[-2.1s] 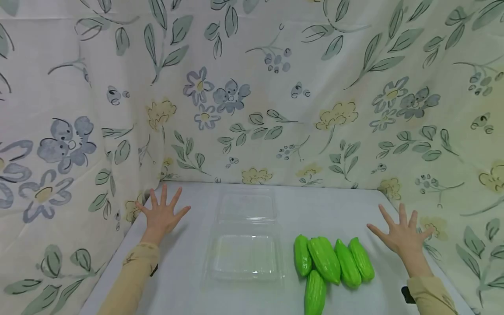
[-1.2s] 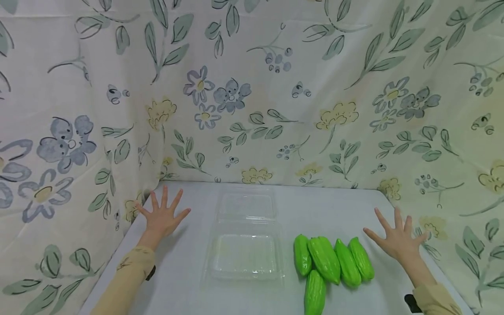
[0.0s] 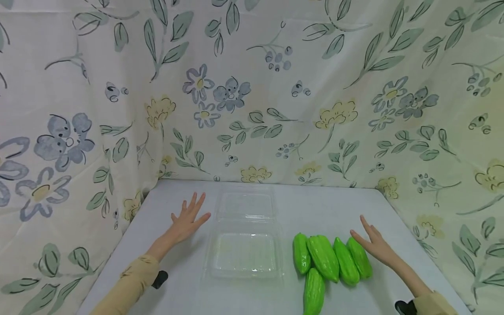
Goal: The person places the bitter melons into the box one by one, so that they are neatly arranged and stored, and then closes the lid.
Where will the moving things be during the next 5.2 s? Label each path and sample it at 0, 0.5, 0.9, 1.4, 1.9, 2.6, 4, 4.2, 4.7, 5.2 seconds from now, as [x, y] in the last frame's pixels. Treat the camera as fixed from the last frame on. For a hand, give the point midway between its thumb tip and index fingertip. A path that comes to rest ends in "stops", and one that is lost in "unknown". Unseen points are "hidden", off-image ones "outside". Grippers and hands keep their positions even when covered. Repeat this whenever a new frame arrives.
green bitter melon: [360, 259] [360, 259] [360, 259] [360, 259] [360, 259] [360, 258] [362, 248] [362, 245] [359, 237] [353, 230]
left hand: [205, 204] [215, 208] [220, 212] [221, 218] [223, 220] stops
right hand: [359, 226] [357, 228] [356, 230] [357, 239] [357, 245] [357, 245] [363, 237] [365, 233] [364, 225] [362, 220]

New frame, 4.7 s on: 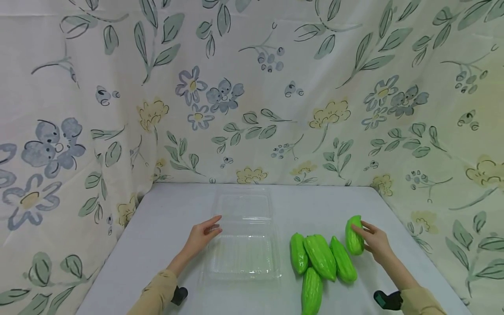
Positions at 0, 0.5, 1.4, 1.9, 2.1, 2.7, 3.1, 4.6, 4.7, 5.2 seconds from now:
green bitter melon: [354, 235] [348, 229] [328, 226] [316, 226] [311, 227] [294, 230] [282, 233] [244, 247] [242, 248] [234, 252]
right hand: [360, 223] [357, 218] [336, 215] [323, 215] [318, 216] [298, 220] [285, 223] [247, 236] [245, 237] [235, 240]

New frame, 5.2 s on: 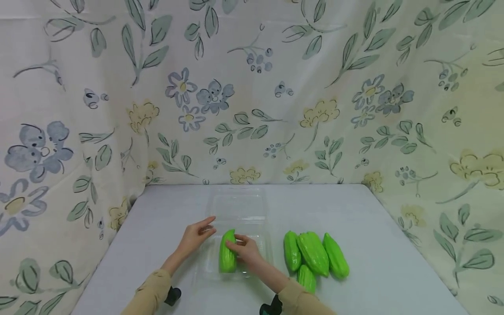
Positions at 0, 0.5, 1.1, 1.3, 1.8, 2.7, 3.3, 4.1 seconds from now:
green bitter melon: [228, 252] [222, 252] [215, 253] stops
right hand: [229, 241] [221, 241] [215, 242] [214, 242] [215, 244] [213, 250] [217, 247] [227, 239]

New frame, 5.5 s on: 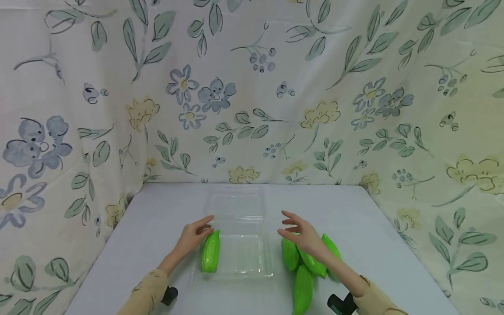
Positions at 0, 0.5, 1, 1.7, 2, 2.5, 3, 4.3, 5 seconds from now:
right hand: [279, 223] [297, 222] [317, 221] [328, 238] [327, 243] stops

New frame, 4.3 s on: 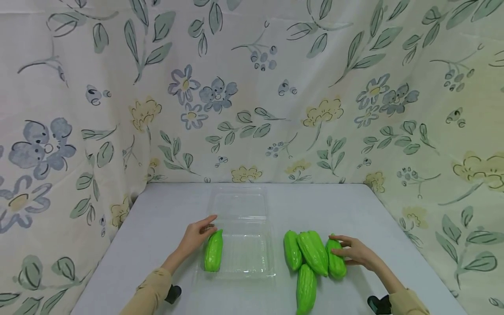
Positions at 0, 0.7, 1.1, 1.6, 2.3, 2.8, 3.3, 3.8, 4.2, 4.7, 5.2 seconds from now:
green bitter melon: [335, 259] [335, 259] [336, 256] [340, 245] [343, 228] [339, 222] [331, 219] [315, 222] [300, 224] [284, 229] [270, 234]
right hand: [332, 246] [332, 246] [333, 243] [339, 234] [349, 218] [345, 212] [337, 208] [322, 209] [306, 211] [288, 216] [272, 221]

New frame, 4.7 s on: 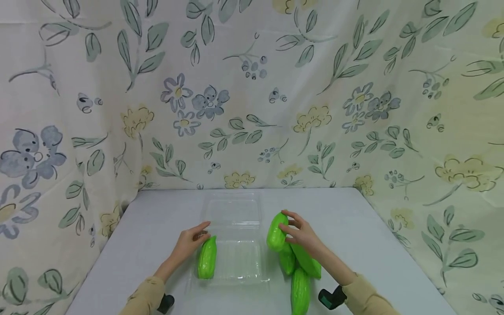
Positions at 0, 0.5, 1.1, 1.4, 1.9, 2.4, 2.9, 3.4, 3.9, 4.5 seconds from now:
green bitter melon: [277, 232] [263, 237] [252, 243] [247, 245] [239, 247] [233, 253] [229, 255] [224, 257] stops
right hand: [281, 220] [265, 225] [253, 231] [249, 232] [241, 236] [234, 241] [229, 242] [224, 247] stops

